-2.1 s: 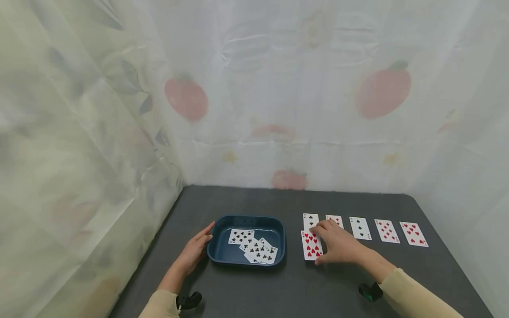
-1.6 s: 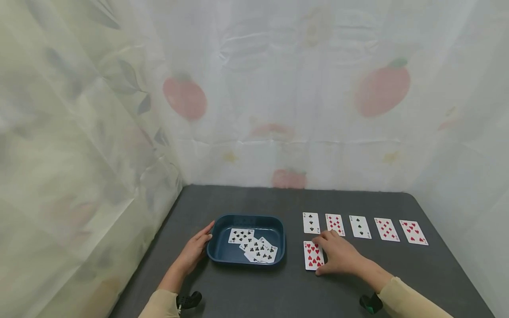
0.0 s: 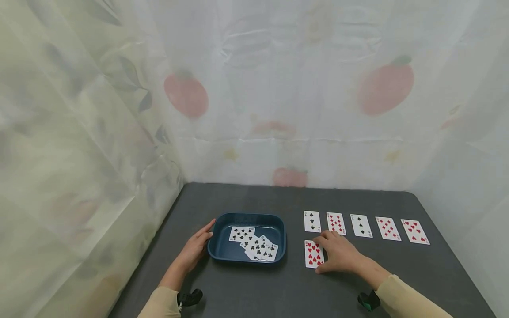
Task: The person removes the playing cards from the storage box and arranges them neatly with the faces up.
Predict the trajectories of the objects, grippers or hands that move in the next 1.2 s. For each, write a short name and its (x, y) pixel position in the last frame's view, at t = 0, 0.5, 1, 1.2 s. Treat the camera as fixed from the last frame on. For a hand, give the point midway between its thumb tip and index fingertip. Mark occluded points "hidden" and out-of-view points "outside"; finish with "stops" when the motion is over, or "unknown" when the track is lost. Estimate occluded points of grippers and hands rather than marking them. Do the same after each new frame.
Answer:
right hand: (310, 257) (310, 257) (294, 228) (275, 223)

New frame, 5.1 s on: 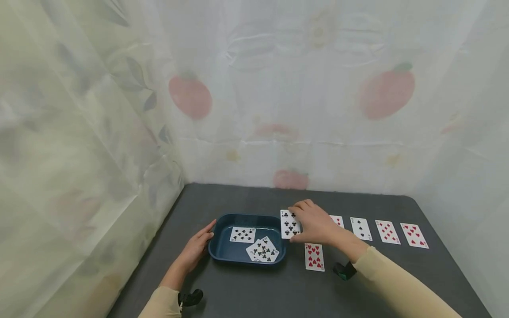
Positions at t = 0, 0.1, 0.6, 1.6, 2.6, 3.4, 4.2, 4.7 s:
eight of clubs card: (291, 224) (300, 225) (328, 240) (341, 258) (342, 260) (342, 260) (341, 259) (343, 264)
right hand: (285, 225) (293, 227) (322, 242) (336, 262) (336, 265) (336, 264) (335, 261) (300, 237)

